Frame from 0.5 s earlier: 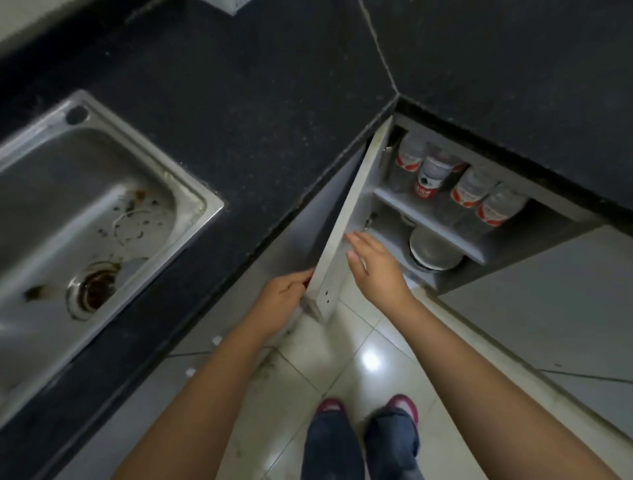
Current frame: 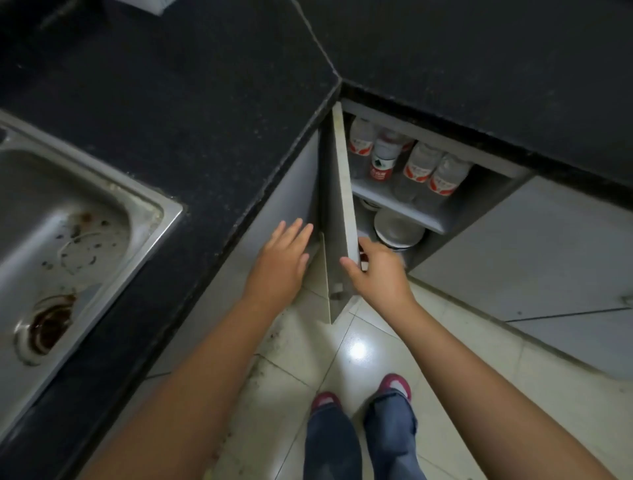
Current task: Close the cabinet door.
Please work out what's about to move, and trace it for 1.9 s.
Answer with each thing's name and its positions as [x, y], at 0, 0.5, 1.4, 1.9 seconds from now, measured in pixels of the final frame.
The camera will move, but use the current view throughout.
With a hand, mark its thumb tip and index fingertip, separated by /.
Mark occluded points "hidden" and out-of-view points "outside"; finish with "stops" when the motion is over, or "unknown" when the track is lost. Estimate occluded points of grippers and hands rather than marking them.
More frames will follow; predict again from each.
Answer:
gray cabinet door: [338, 213] [400, 190] [433, 168] [433, 164]
left hand: [303, 248]/[308, 216] [429, 232]/[450, 199] [463, 195]/[481, 159] [477, 194]/[501, 163]
right hand: [343, 250]/[347, 236] [460, 264]/[466, 250] [504, 227]/[514, 201] [490, 219]/[516, 189]

